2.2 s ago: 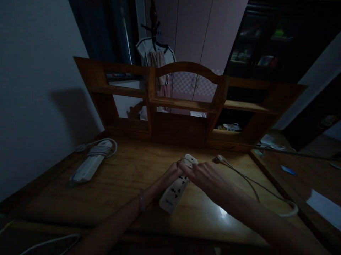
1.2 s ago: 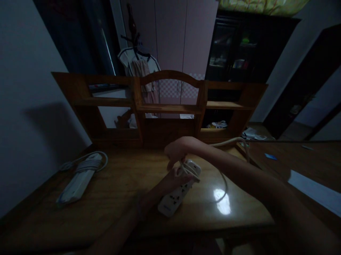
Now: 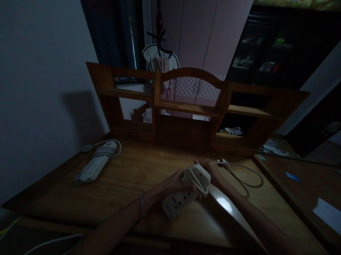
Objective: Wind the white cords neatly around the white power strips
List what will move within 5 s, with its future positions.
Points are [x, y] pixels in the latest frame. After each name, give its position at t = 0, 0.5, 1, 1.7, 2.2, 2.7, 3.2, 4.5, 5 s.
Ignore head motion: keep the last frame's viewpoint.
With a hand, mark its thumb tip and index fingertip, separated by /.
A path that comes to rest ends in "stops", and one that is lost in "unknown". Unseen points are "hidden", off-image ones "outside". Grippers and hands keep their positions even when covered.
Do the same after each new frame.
white power strip with cord: [186, 191] [179, 183] [178, 182] [184, 180] [190, 181] [191, 181] [187, 179] [191, 175] [183, 168]
left hand: [197, 191]/[201, 183] [183, 159]/[193, 175] [187, 165]/[191, 173] [192, 170]/[191, 168] [200, 174]/[198, 166] [199, 175]/[197, 167] [196, 173]/[192, 170] [199, 172]/[187, 154] [190, 163]/[180, 147]
right hand: [196, 163]/[201, 173] [202, 174]/[204, 180] [203, 180]/[204, 181] [198, 180]/[199, 180] [194, 185]/[197, 182] [195, 183]/[195, 180] [196, 178]/[202, 180] [208, 166]/[209, 173] [207, 169]/[204, 168]

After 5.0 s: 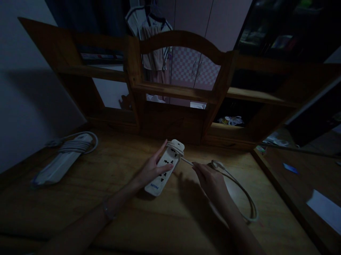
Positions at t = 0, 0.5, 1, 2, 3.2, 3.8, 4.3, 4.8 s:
white power strip with cord: [165, 168] [161, 155] [158, 155] [155, 157] [160, 168] [174, 177] [175, 183] [156, 168]
left hand: [173, 164]/[164, 142] [163, 159]/[162, 138] [160, 160]/[162, 141] [155, 162]/[163, 142] [165, 170]/[181, 159] [173, 176]/[184, 171] [170, 183]/[181, 179] unknown
right hand: [196, 170]/[192, 167] [190, 173]/[187, 173] [187, 174]/[184, 176] [184, 177]/[180, 178] [193, 161]/[196, 159] [190, 162]/[194, 159] [184, 157]/[188, 154] [172, 146]/[178, 149]

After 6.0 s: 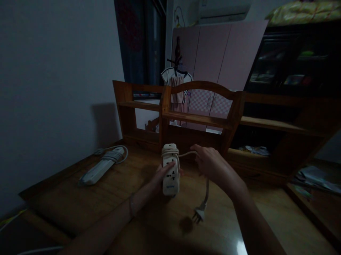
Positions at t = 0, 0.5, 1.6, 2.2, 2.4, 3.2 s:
white power strip with cord: [170, 170] [176, 178] [178, 177] [175, 180] [174, 181] [176, 183]
left hand: [175, 163]/[177, 163] [181, 174]/[182, 170] [184, 178]/[186, 171] [178, 170]/[185, 177] [175, 167]/[185, 177] [173, 164]/[189, 174]
right hand: [199, 158]/[191, 149] [217, 156]/[210, 157] [215, 159]/[211, 162] [220, 160]/[214, 163] [222, 158]/[215, 159] [223, 159]/[216, 161]

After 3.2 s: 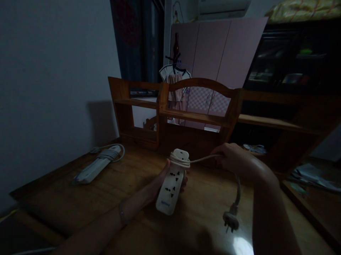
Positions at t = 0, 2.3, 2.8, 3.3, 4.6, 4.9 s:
white power strip with cord: [173, 181] [167, 164] [164, 164] [167, 164] [180, 182] [180, 183]
left hand: [170, 162]/[186, 173] [170, 169]/[175, 156] [168, 166]/[167, 154] unknown
right hand: [220, 157]/[213, 159] [175, 167]/[170, 158] [171, 178]/[169, 182] [174, 166]/[177, 171] [184, 157]/[190, 162] [185, 160]/[192, 165]

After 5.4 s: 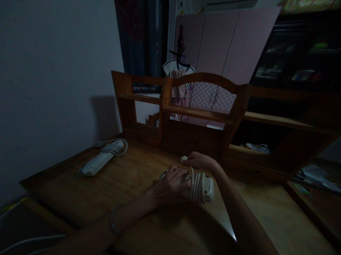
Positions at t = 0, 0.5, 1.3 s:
left hand: [191, 198]/[192, 182] [190, 190]/[191, 171] [190, 195]/[192, 173]

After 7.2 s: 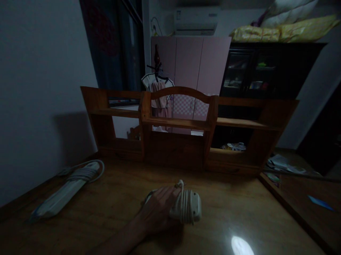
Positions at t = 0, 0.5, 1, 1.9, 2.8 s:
white power strip with cord: [174, 205] [174, 200] [154, 182] [155, 189] [159, 196]
left hand: [184, 222]/[184, 191] [177, 211]/[175, 184] [158, 179]/[155, 169] [156, 169]/[167, 180] [153, 170]/[172, 185]

